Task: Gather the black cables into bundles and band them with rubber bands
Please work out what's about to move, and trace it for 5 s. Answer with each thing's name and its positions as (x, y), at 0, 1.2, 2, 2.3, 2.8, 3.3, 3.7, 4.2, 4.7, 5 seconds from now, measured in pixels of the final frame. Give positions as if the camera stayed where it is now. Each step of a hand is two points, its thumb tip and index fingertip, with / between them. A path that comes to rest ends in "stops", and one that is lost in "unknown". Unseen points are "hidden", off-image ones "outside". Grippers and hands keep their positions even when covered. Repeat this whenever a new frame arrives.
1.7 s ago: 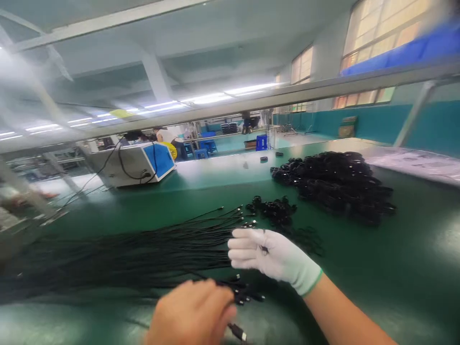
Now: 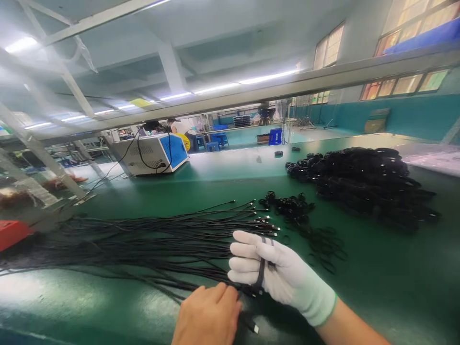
black USB cable: (261, 272) (259, 274) (246, 298) (258, 266) (248, 302) (254, 311) (251, 284) (256, 303) (251, 309) (250, 308)
left hand: (228, 298)/(231, 307) (220, 275)/(227, 282) (226, 271)/(235, 280) (223, 287)/(232, 288) (244, 284)/(234, 282) (247, 283)/(239, 280) (246, 292)/(243, 277) (243, 297)/(252, 291) (248, 303)/(264, 300) (244, 287)/(258, 292)
right hand: (260, 248)/(248, 243) (253, 252)/(250, 250) (242, 280)/(226, 269) (256, 242)/(245, 234) (240, 289)/(229, 290) (251, 296)/(234, 305) (252, 302)/(234, 316) (253, 338)/outside (244, 343)/outside (260, 267)/(254, 278)

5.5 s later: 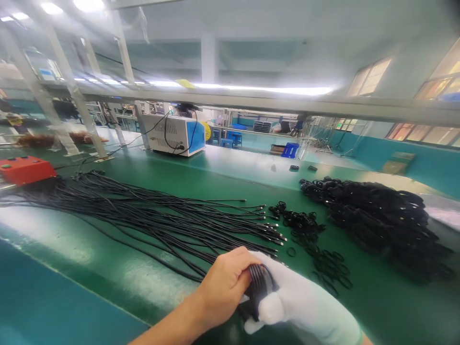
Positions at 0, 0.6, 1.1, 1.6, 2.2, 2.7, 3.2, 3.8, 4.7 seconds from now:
black USB cable: (259, 287) (261, 278) (260, 275) (266, 274) (323, 235) (293, 246) (292, 259) (264, 262) (285, 265)
black rubber band: (290, 251) (290, 251) (290, 251) (290, 251) (290, 237) (270, 246) (272, 277) (267, 285) (269, 261)
left hand: (248, 272)/(268, 277) (252, 268)/(258, 255) (248, 267)/(252, 262) (250, 258)/(258, 259) (293, 242)/(291, 245) (272, 242)/(267, 251) (254, 295)/(266, 295) (274, 296)/(276, 257) (276, 253)/(266, 249)
right hand: (252, 327)/(238, 267) (255, 281)/(244, 279) (249, 284)/(244, 284) (257, 279)/(252, 280) (314, 228)/(307, 223) (289, 243)/(274, 236) (278, 276)/(270, 263) (257, 275)/(265, 233) (286, 289)/(266, 255)

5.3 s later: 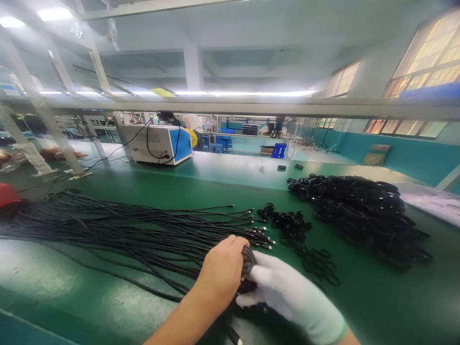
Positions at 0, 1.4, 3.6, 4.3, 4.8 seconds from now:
black USB cable: hidden hidden (190, 309) (255, 302) (262, 251)
left hand: (238, 253)/(253, 248) (230, 259)/(241, 239) (183, 302)/(183, 302) (239, 254)/(242, 265) (236, 250)/(240, 258)
right hand: (247, 271)/(234, 251) (249, 249)/(226, 262) (241, 264)/(240, 247) (250, 284)/(224, 303) (275, 263)/(251, 271)

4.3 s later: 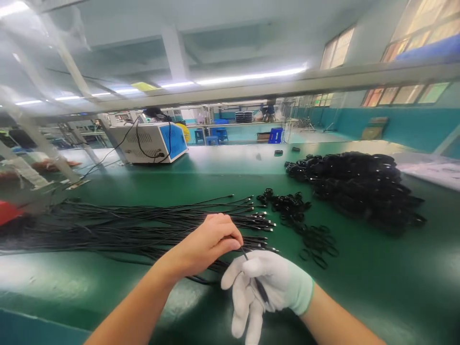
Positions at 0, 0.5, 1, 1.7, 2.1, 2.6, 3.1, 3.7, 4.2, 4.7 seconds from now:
black USB cable: (256, 282) (260, 235) (269, 243) (260, 256) (253, 283) (258, 259) (245, 294) (248, 266) (238, 308) (250, 260)
left hand: (238, 240)/(241, 250) (236, 237)/(241, 244) (237, 255)/(231, 265) (232, 252)/(239, 259) (248, 264)/(239, 263) (219, 266)/(225, 273) (240, 267)/(236, 264) (235, 286)/(235, 295) (228, 277)/(232, 280) (223, 288)/(229, 296)
right hand: (250, 267)/(227, 286) (272, 244)/(249, 254) (259, 228)/(242, 230) (259, 234)/(243, 230) (251, 271)/(232, 277) (257, 240)/(241, 233) (248, 291)/(239, 287) (237, 253)/(229, 245) (233, 310)/(228, 302) (246, 239)/(236, 232)

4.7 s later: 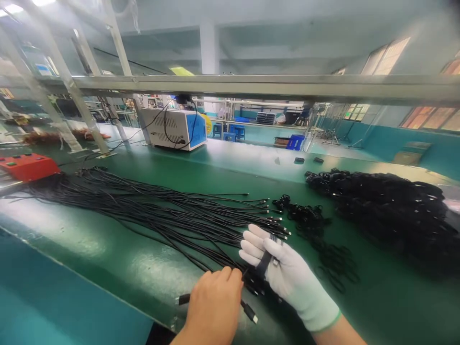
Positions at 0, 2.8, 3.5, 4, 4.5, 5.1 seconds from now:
black USB cable: (265, 261) (267, 316) (268, 279) (263, 284) (266, 282) (291, 264)
left hand: (232, 281)/(236, 291) (252, 289)/(273, 294) (253, 265)/(266, 248) (250, 270)/(257, 257) (250, 265)/(256, 268) (304, 256)/(307, 255)
right hand: (267, 239)/(255, 229) (297, 280)/(273, 269) (259, 293)/(240, 274) (252, 278)/(244, 284) (254, 290)/(245, 288) (289, 273)/(269, 267)

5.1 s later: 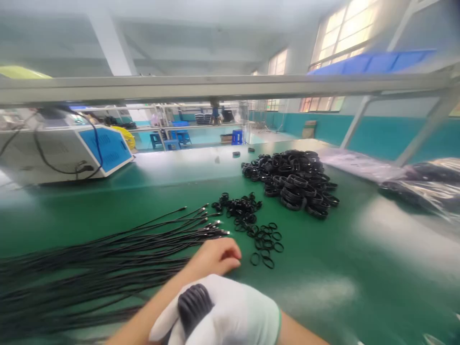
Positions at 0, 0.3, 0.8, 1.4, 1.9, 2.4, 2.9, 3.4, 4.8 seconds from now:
black USB cable: (194, 307) (210, 284) (201, 276) (194, 282) (191, 293) (193, 300) (193, 310) (188, 303) (181, 288)
black rubber band: (254, 259) (234, 263) (190, 274) (194, 305) (218, 306) (210, 304) (207, 289) (214, 278) hidden
left hand: (234, 265)/(236, 262) (241, 255)/(234, 255) (183, 281)/(183, 299) outside outside/(193, 290) outside/(174, 339) (184, 291)/(181, 289) (177, 290)/(199, 267) (172, 287)/(182, 263)
right hand: (182, 330)/(168, 329) (196, 303)/(184, 289) (187, 288)/(185, 269) (177, 317)/(175, 284) (181, 320)/(185, 269) outside/(176, 299) outside/(173, 304) (191, 295)/(172, 299) (171, 311)/(175, 278)

